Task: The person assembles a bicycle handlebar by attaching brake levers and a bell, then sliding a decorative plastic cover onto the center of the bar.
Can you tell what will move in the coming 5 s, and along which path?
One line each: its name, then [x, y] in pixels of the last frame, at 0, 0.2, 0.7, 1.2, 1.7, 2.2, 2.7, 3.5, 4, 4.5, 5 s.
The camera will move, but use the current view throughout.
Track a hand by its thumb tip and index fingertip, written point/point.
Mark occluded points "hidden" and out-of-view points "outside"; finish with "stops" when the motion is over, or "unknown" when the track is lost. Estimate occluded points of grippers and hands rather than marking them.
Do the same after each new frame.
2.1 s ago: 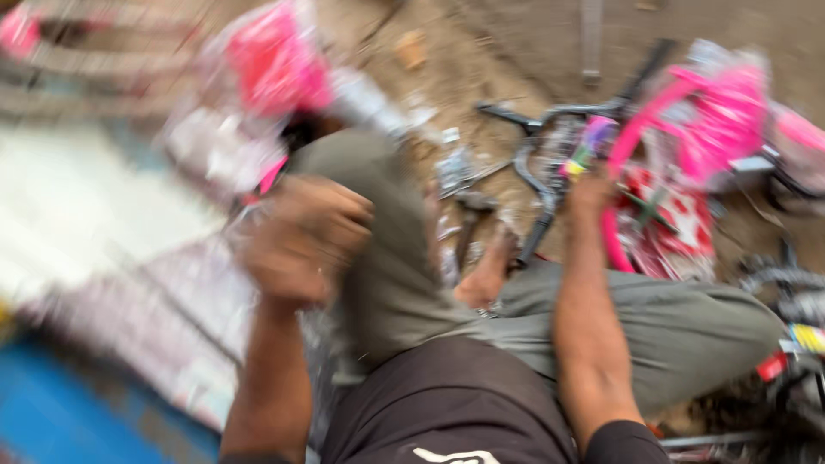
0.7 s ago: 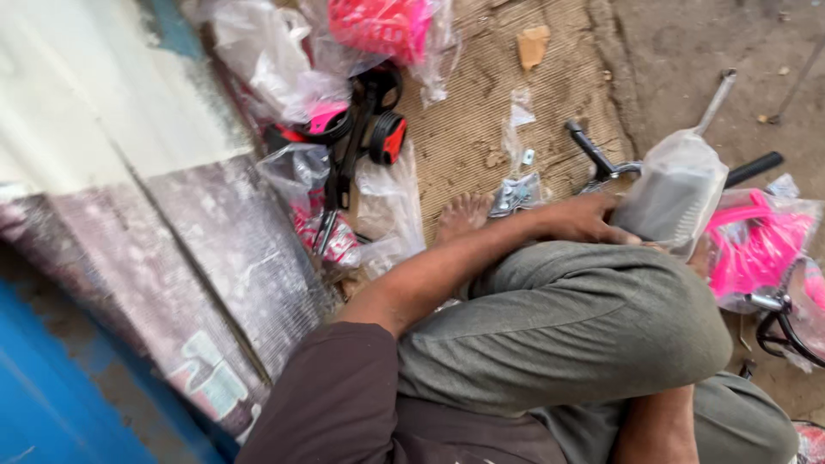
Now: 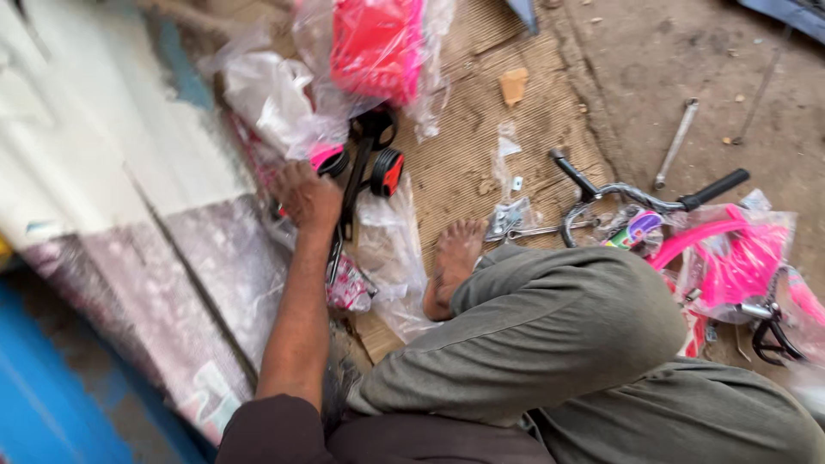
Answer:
grey part in clear plastic bag: [692, 291] [702, 313] [661, 400] [708, 361] hidden hidden hidden outside stops
pink basket in plastic wrap: [376, 49] [389, 40] [370, 37] [360, 34] [355, 13] [352, 34] [372, 50] [466, 164] stops
pink water bottle in plastic bag: hidden hidden [372, 21] [368, 6] outside [361, 22] [333, 20] [622, 349] [636, 371] [658, 415] [621, 409]
left hand: [328, 175]/[311, 165] [421, 113]/[393, 81] [338, 61]/[329, 36] [327, 75]/[318, 38] [351, 19]/[340, 28] [358, 49]/[338, 43] [334, 51]/outside [642, 364]/[638, 321] [661, 398]/[659, 324] [676, 399]/[696, 365] [631, 368]/[630, 363]
right hand: [624, 278]/[636, 271] [645, 300]/[656, 295] [628, 322]/[634, 320] [613, 350]/[617, 349] [629, 462]/outside outside outside [689, 376]/[689, 345] [686, 376]/[704, 363] [685, 392]/[705, 395] [678, 356]/[685, 357]

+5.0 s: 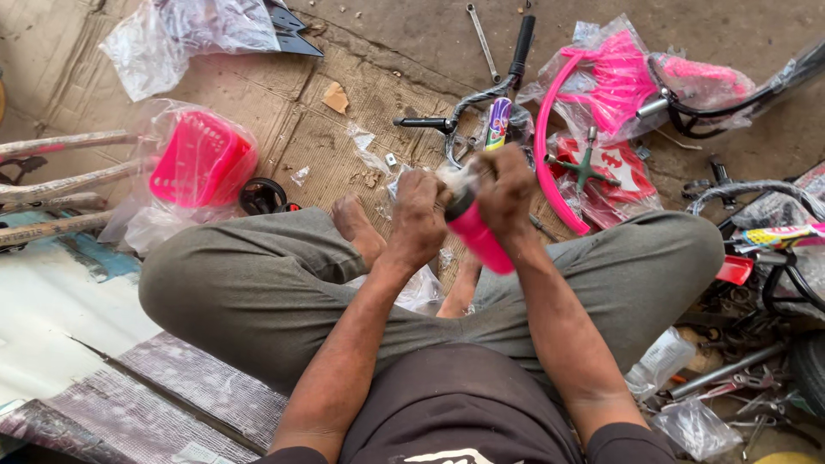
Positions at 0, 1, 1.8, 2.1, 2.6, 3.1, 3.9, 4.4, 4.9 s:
pink water bottle in plastic bag: [476, 229] [423, 203] [442, 216] [452, 262] [476, 309] [448, 307] [420, 155] [379, 128] [373, 139]
left hand: [447, 194]/[442, 192] [411, 172]/[414, 168] [434, 185]/[437, 175] [438, 197]/[434, 213] [494, 292]/[505, 251] [470, 272]/[483, 258] [444, 207]/[392, 111] [397, 118]/[367, 94] [351, 119]/[331, 95]
right hand: [479, 160]/[482, 157] [426, 185]/[440, 156] [445, 179]/[452, 171] [470, 186]/[472, 167] [533, 273]/[533, 241] [523, 307]/[511, 301] [466, 232]/[462, 221] [456, 175]/[436, 162] [451, 175]/[440, 174]

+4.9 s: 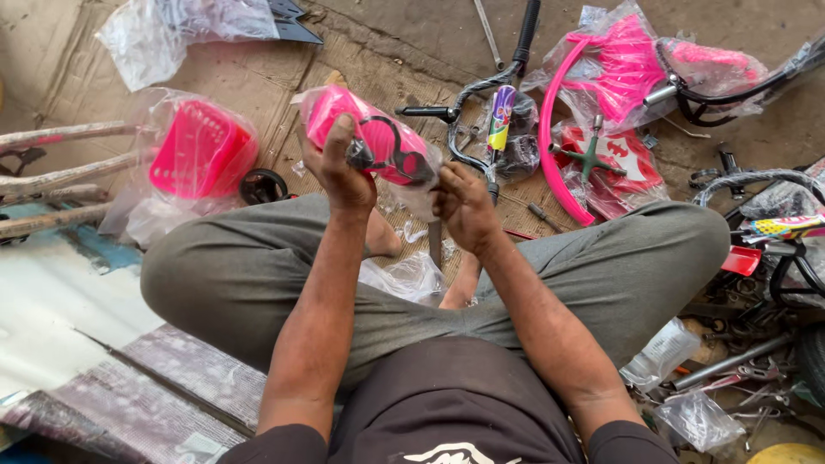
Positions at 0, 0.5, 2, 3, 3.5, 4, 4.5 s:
pink water bottle in plastic bag: [367, 138] [369, 140] [389, 162] [367, 139] [158, 185] [168, 227] [179, 268]
bicycle handlebar with black grips: [455, 115] [455, 115] [455, 115] [455, 115] [434, 105] [411, 85] [405, 91]
black plastic ring clamp: [397, 157] [397, 156] hidden [466, 188] [458, 218] stops
left hand: [342, 119]/[323, 94] [337, 127]/[334, 92] [353, 125]/[353, 121] [396, 127]/[339, 87] [228, 186]/[175, 185] [181, 211]/[122, 208] [162, 258]/[98, 281]
right hand: [449, 172]/[438, 171] [434, 180]/[435, 182] [426, 202]/[441, 159] [462, 199]/[465, 179] [482, 159]/[483, 149] [464, 172]/[493, 151] [484, 175]/[495, 167]

